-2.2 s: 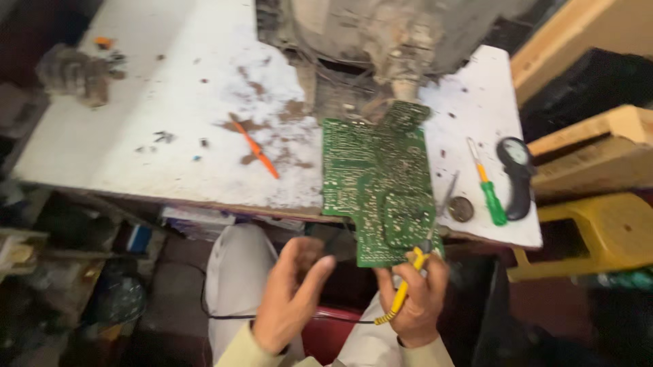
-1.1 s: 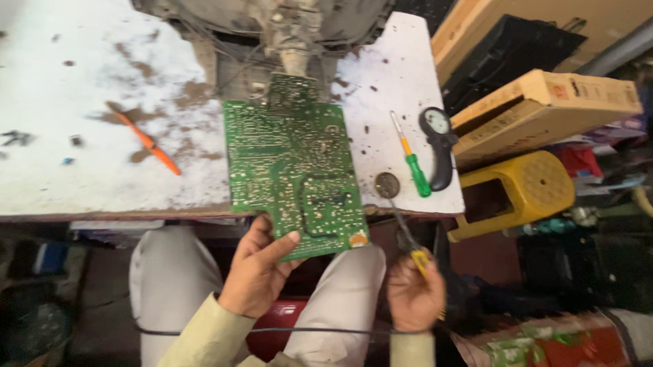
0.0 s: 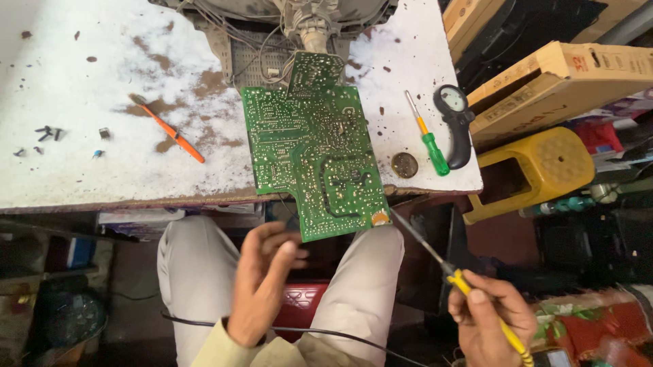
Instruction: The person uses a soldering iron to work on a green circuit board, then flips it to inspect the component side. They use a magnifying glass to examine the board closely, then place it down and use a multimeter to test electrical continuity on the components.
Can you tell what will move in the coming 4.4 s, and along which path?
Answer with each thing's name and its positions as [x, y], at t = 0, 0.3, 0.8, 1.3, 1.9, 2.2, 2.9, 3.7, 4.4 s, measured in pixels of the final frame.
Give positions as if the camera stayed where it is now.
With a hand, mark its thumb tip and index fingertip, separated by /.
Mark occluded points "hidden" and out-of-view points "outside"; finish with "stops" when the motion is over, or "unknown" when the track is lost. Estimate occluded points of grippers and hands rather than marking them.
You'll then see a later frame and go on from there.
large green and brown circuit board: [316, 159] [316, 157] [295, 132] [289, 131] [295, 133] stops
yellow soldering iron: [459, 282] [453, 274] [455, 237] [449, 225] [449, 218] [427, 251] [385, 264] stops
left hand: [287, 248]/[282, 228] [321, 230]/[329, 214] [293, 209]/[295, 188] stops
right hand: [478, 293]/[472, 279] [475, 283]/[465, 267] [466, 247]/[464, 232] [455, 230]/[455, 217] [457, 219]/[454, 210] [437, 258]/[439, 244] [387, 279]/[391, 261] [395, 276]/[395, 261] [396, 276]/[395, 261]

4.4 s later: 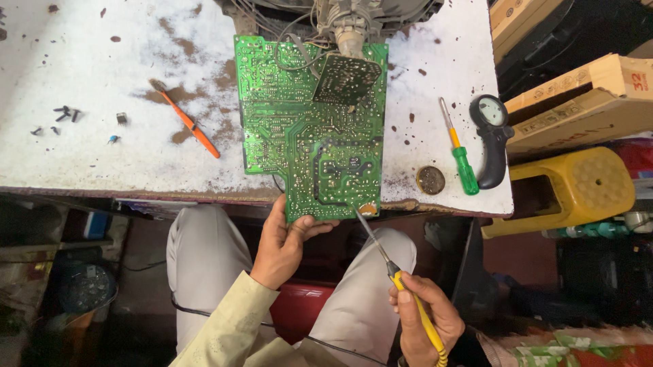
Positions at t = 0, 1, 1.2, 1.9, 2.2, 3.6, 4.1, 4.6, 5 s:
yellow soldering iron: [398, 279] [395, 265] [417, 266] [449, 261] [447, 257] [430, 268] [236, 280] [4, 173] outside
left hand: [307, 214]/[310, 191] [306, 215]/[306, 190] [305, 217]/[305, 191] [307, 216]/[306, 189] [310, 210]/[308, 183] [310, 209]/[307, 195] [215, 269]/[241, 258] [23, 196]/[16, 186] outside
right hand: [405, 293]/[406, 276] [412, 260]/[397, 249] [436, 259]/[420, 248] [471, 261]/[457, 244] [470, 250]/[448, 235] [449, 275]/[438, 255] [223, 290]/[232, 258] [262, 253]/[263, 243] [362, 240]/[363, 247]

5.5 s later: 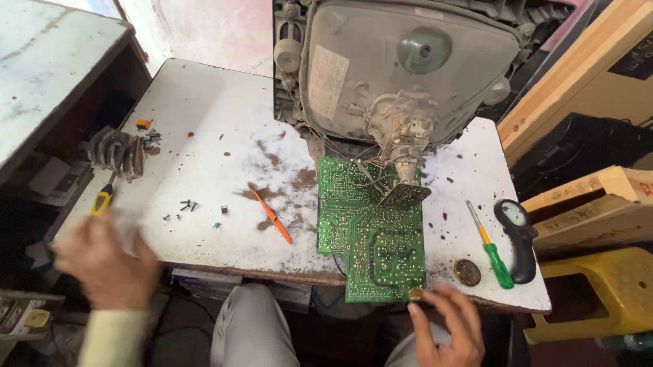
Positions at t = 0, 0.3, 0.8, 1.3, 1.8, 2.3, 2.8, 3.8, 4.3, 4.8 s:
large green and brown circuit board: [373, 226] [373, 226] [360, 274] [414, 325] [400, 309] [388, 311] [365, 301] [368, 293] stops
left hand: [137, 228]/[118, 210] [329, 241]/[310, 214] [322, 301]/[308, 263] outside outside/[456, 366] outside/[387, 363] [321, 343]/[304, 314] [332, 335]/[319, 309] [334, 355]/[317, 311] [328, 350]/[320, 318]
right hand: [413, 307]/[430, 293] [389, 285]/[440, 253] [389, 328]/[411, 290] [359, 363]/[343, 337] [459, 347]/[443, 331] [434, 326]/[424, 324] [418, 301]/[414, 307] [411, 341]/[419, 321] [413, 343]/[421, 325] [415, 340]/[425, 324]

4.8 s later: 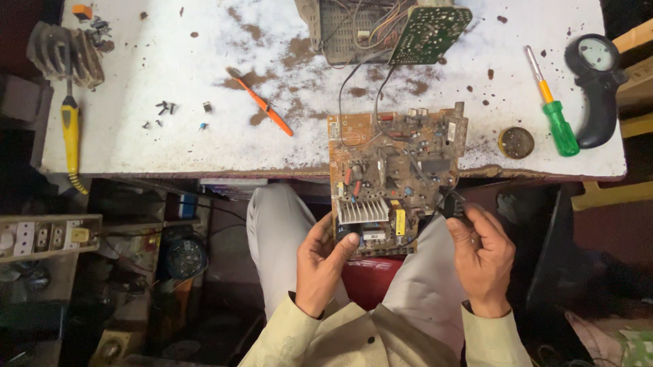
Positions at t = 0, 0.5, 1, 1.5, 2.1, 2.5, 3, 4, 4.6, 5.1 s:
large green and brown circuit board: [392, 179] [391, 180] [391, 181] [391, 180] [394, 178] [395, 175] [397, 177] [399, 177] [414, 177] [417, 183]
black magnifying glass: [597, 86] [597, 86] [597, 86] [597, 86] [597, 86] [597, 86] [597, 86] [597, 86] [597, 86] [610, 70]
left hand: [353, 238]/[344, 208] [347, 234]/[345, 211] [346, 234]/[346, 212] [343, 233]/[347, 211] [342, 228]/[350, 208] [343, 222]/[356, 203] [348, 220]/[359, 203] [380, 216]/[389, 195] [385, 216]/[402, 194] [397, 238]/[404, 200]
right hand: [450, 220]/[463, 204] [456, 213]/[465, 199] [456, 213]/[463, 198] [456, 212]/[464, 195] [459, 207]/[463, 192] [462, 203]/[466, 190] [460, 205]/[478, 184] [424, 237]/[437, 205] [474, 225]/[477, 215] [583, 79]/[614, 73]

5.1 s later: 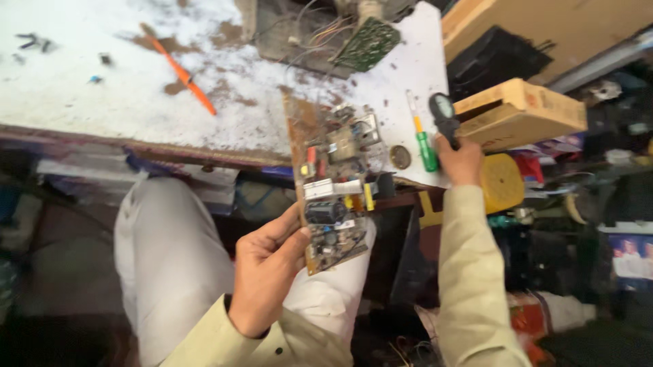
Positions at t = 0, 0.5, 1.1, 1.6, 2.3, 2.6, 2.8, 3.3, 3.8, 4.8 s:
large green and brown circuit board: [329, 181] [334, 172] [334, 171] [333, 172] [332, 174] [321, 181] [318, 184] [315, 190] [337, 183] [340, 180]
black magnifying glass: [447, 123] [463, 203] [368, 269] [367, 268] [369, 265] [463, 196] [473, 179] [471, 159] [417, 270] [369, 284]
left hand: [308, 230]/[314, 197] [310, 221]/[316, 189] [311, 220]/[317, 190] [311, 220]/[317, 191] [305, 224]/[313, 194] [287, 228]/[294, 198] [278, 232]/[286, 203] [276, 238]/[280, 212] [323, 238]/[324, 206] [323, 236]/[323, 206]
right hand: [433, 126]/[448, 127] [461, 217]/[449, 215] [361, 294]/[387, 270] [359, 294]/[385, 270] [362, 292]/[388, 271] [443, 216]/[463, 221] [457, 192]/[473, 199] [458, 172]/[471, 174] [407, 295]/[433, 280] [365, 310]/[397, 290]

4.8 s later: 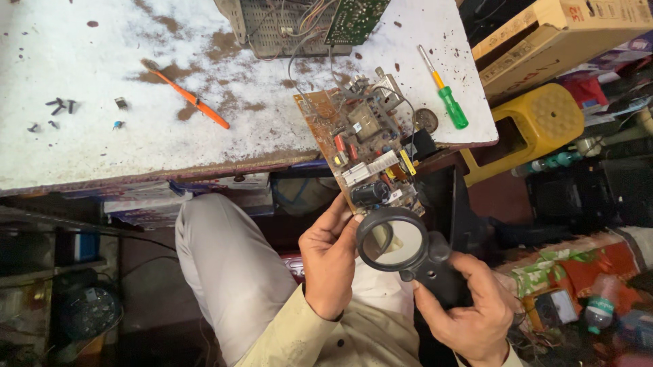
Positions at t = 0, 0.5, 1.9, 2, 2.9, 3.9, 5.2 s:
large green and brown circuit board: [365, 158] [363, 159] [333, 181] [333, 182] [335, 178] [344, 179] [344, 178]
black magnifying glass: [416, 257] [416, 257] [478, 103] [476, 103] stops
left hand: [359, 218]/[354, 188] [358, 219]/[352, 187] [313, 243]/[300, 219] [313, 243]/[299, 219] [316, 241]/[298, 218] [327, 238]/[308, 218] [326, 238]/[307, 217]
right hand: [418, 282]/[448, 257] [418, 283]/[446, 259] [472, 119]/[487, 121] [469, 119]/[488, 117] [435, 184]/[434, 178] [397, 193]/[403, 185] [399, 193]/[405, 181]

